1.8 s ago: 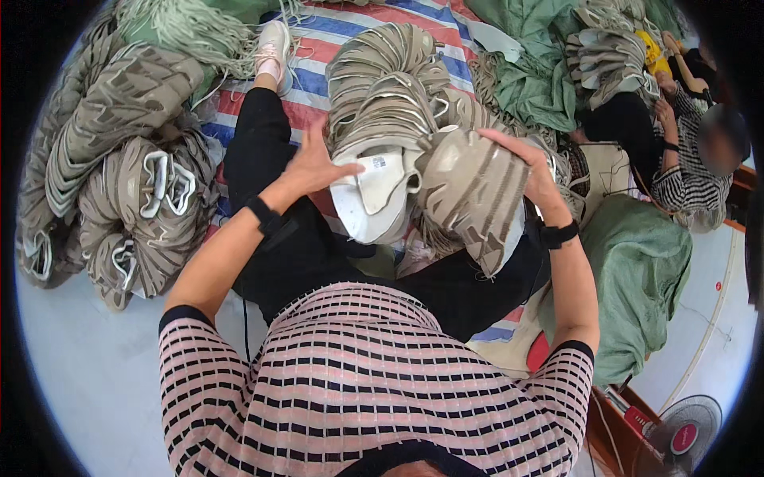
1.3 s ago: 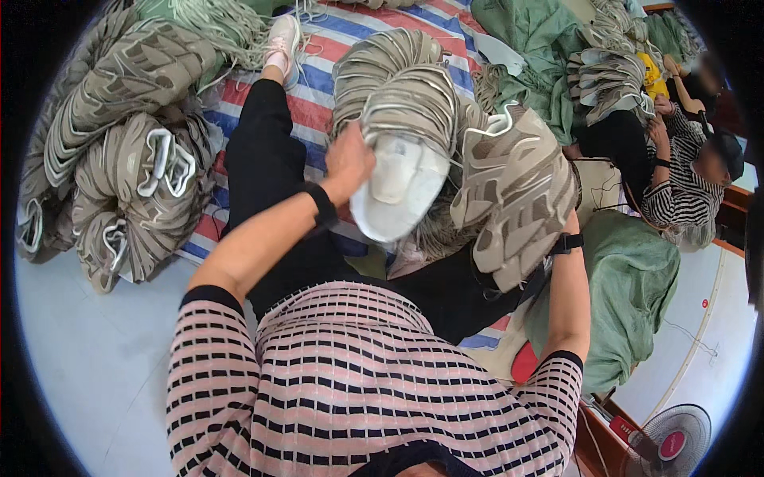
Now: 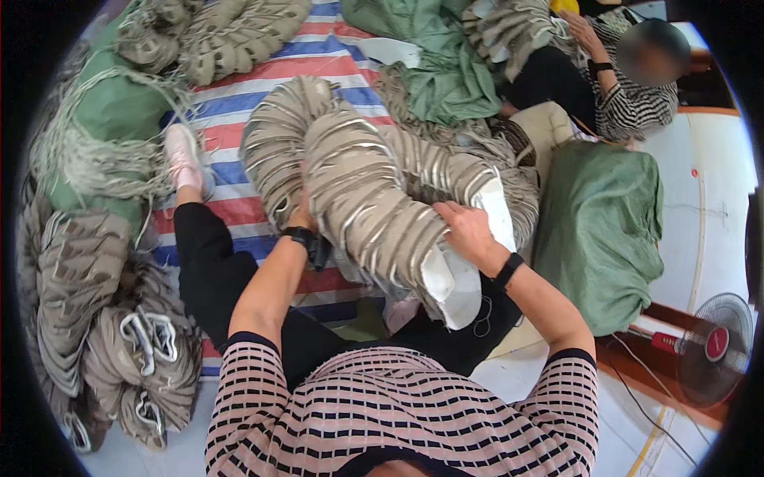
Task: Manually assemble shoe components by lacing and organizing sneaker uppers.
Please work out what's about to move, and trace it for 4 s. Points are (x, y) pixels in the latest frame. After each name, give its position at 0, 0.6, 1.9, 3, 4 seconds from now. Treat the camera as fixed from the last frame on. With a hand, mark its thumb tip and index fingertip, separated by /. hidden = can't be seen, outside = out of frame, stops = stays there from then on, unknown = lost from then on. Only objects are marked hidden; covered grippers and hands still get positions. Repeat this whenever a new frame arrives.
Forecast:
tied bundle of beige sneaker uppers: (358, 185) (333, 214) (305, 185) (304, 195) (293, 190)
left hand: (309, 162)/(340, 170) (135, 203)/(205, 117) (291, 256)/(285, 244) (310, 231)/(292, 168) (313, 198)/(319, 178)
right hand: (445, 230)/(440, 213) (467, 197)/(468, 171) (366, 200)/(363, 184) (385, 155)/(352, 127) (343, 288)/(343, 248)

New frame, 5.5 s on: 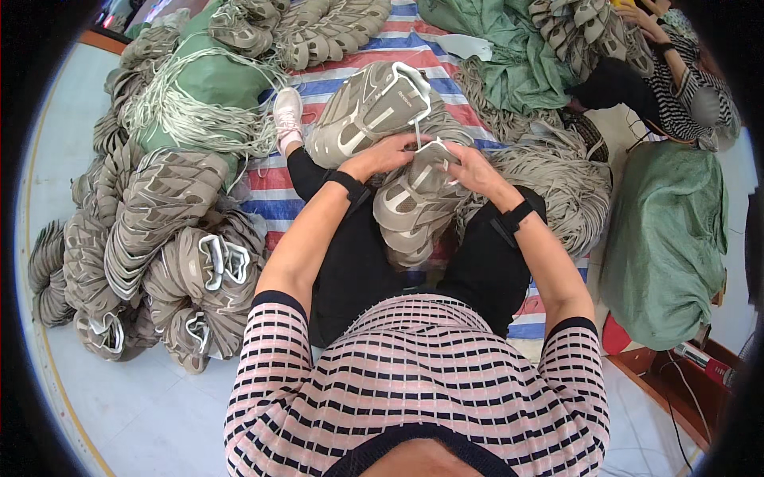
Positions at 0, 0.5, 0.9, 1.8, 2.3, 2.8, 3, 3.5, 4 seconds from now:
tied bundle of beige sneaker uppers: (400, 143) (395, 137) (392, 139) (393, 152) (394, 163) (379, 147) (375, 146) (370, 147) (387, 156)
left hand: (415, 157)/(433, 140) (411, 161)/(427, 139) (390, 162)/(400, 149) (418, 151)/(404, 155) (390, 133)/(394, 134) (278, 62)/(300, 65) (283, 64)/(303, 67) (276, 77)/(296, 79) (303, 84)/(322, 87)
right hand: (440, 169)/(430, 151) (434, 181)/(432, 161) (425, 186)/(418, 170) (486, 186)/(479, 187) (422, 208)/(405, 206) (420, 205)/(439, 200) (407, 212)/(434, 205) (422, 207)/(431, 206) (437, 215)/(437, 212)

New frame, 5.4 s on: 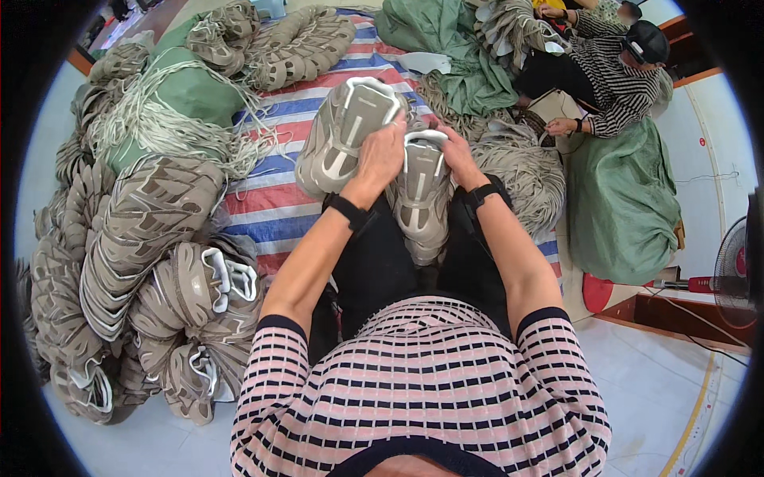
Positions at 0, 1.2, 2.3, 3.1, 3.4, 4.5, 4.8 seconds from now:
tied bundle of beige sneaker uppers: (388, 155) (377, 169) (389, 165) (398, 162) (393, 171) (392, 159) (392, 159)
flat beige shoelace: hidden hidden hidden (510, 215) (515, 205) (543, 147) (640, 113)
left hand: (403, 119)/(406, 120) (413, 131)/(413, 137) (421, 259)/(393, 203) (399, 207)/(390, 185) (403, 218)/(397, 196) (670, 293)/(671, 284) (677, 270)/(683, 266)
right hand: (442, 137)/(435, 124) (419, 168)/(402, 156) (407, 170)/(396, 167) (516, 207)/(515, 207) (512, 205)/(511, 209) (554, 139)/(547, 144) (634, 125)/(630, 113)

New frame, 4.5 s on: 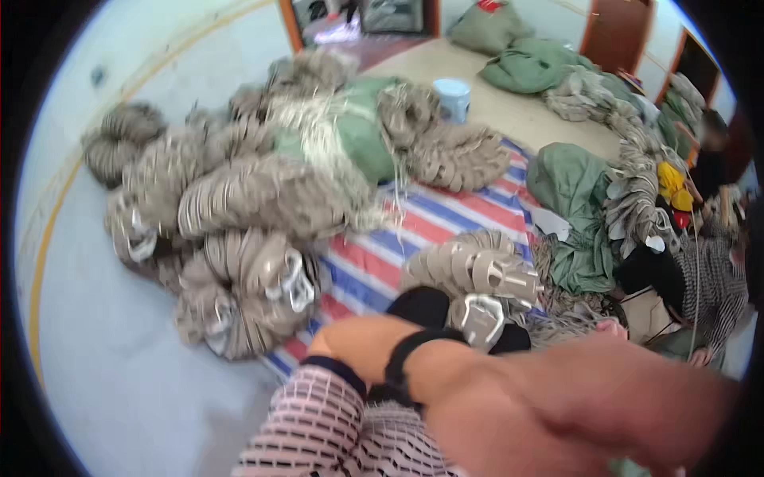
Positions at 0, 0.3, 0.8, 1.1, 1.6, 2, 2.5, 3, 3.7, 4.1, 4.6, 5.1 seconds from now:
flat beige shoelace: (603, 324) (686, 292) (492, 331) (485, 332) (496, 337) (506, 341) (491, 353) (508, 362) (507, 351) (513, 356) stops
left hand: outside/(631, 474) (643, 458)/(655, 458) (484, 324)/(483, 328) (366, 157)/(372, 156) (318, 185)/(330, 182) (408, 279)/(402, 282) (467, 339)/(457, 341) (457, 360)/(447, 366) (466, 348)/(456, 350) (464, 349)/(457, 350) (461, 324)/(451, 316) (459, 324)/(451, 314)
right hand: (617, 319)/(608, 322) (688, 314)/(689, 300) (494, 342)/(490, 335) (530, 386)/(524, 392) unknown

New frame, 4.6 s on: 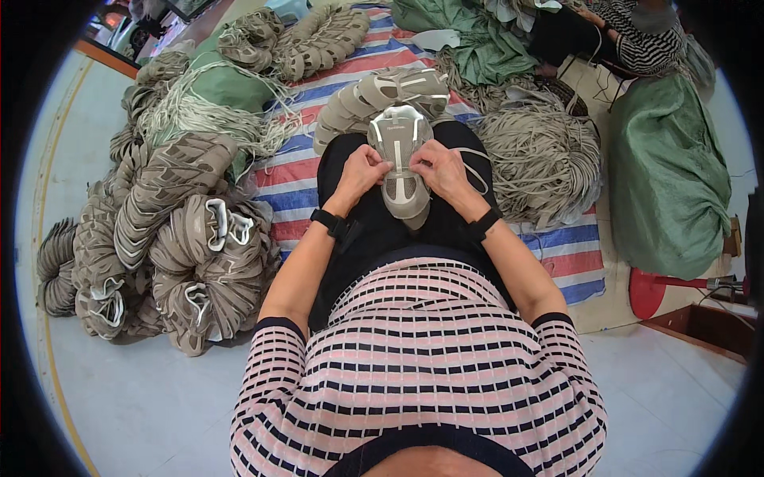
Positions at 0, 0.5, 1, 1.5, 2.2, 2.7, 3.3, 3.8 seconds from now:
flat beige shoelace: (460, 159) (461, 161) (456, 156) (453, 159) (377, 174) (397, 146) (393, 154) (389, 162)
left hand: (392, 164)/(379, 163) (392, 166)/(378, 161) (386, 169)/(386, 162) (398, 177)/(397, 169) (88, 234)/(90, 230) (390, 119)/(392, 109) (375, 133)/(382, 131) (335, 121)/(340, 113)
right hand: (415, 167)/(415, 165) (407, 169)/(408, 165) (409, 163)/(410, 163) (414, 169)/(414, 165) (661, 158)/(660, 160) (414, 163)/(410, 157) (442, 144)/(441, 145) (557, 108)/(529, 87)

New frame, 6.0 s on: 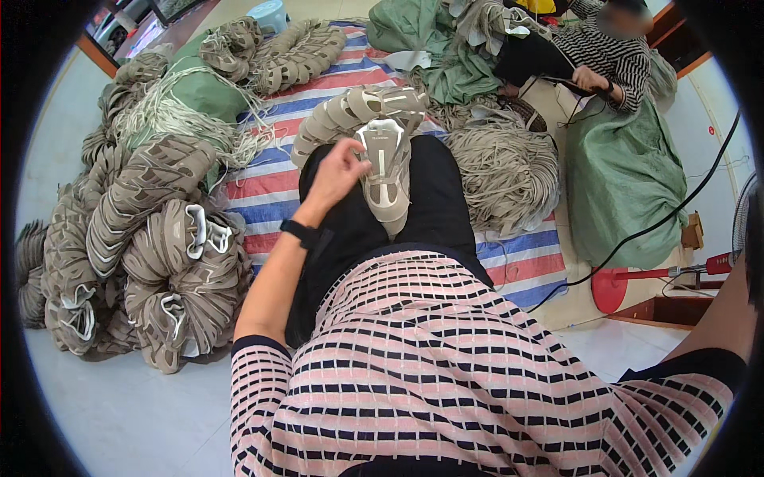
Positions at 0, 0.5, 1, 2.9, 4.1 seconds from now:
flat beige shoelace: hidden (424, 105) (441, 78) (380, 176) (376, 183)
left hand: (365, 163)/(362, 153) (397, 181)/(389, 174) (395, 191)/(388, 136) (291, 180)/(296, 186) (366, 206)/(368, 211)

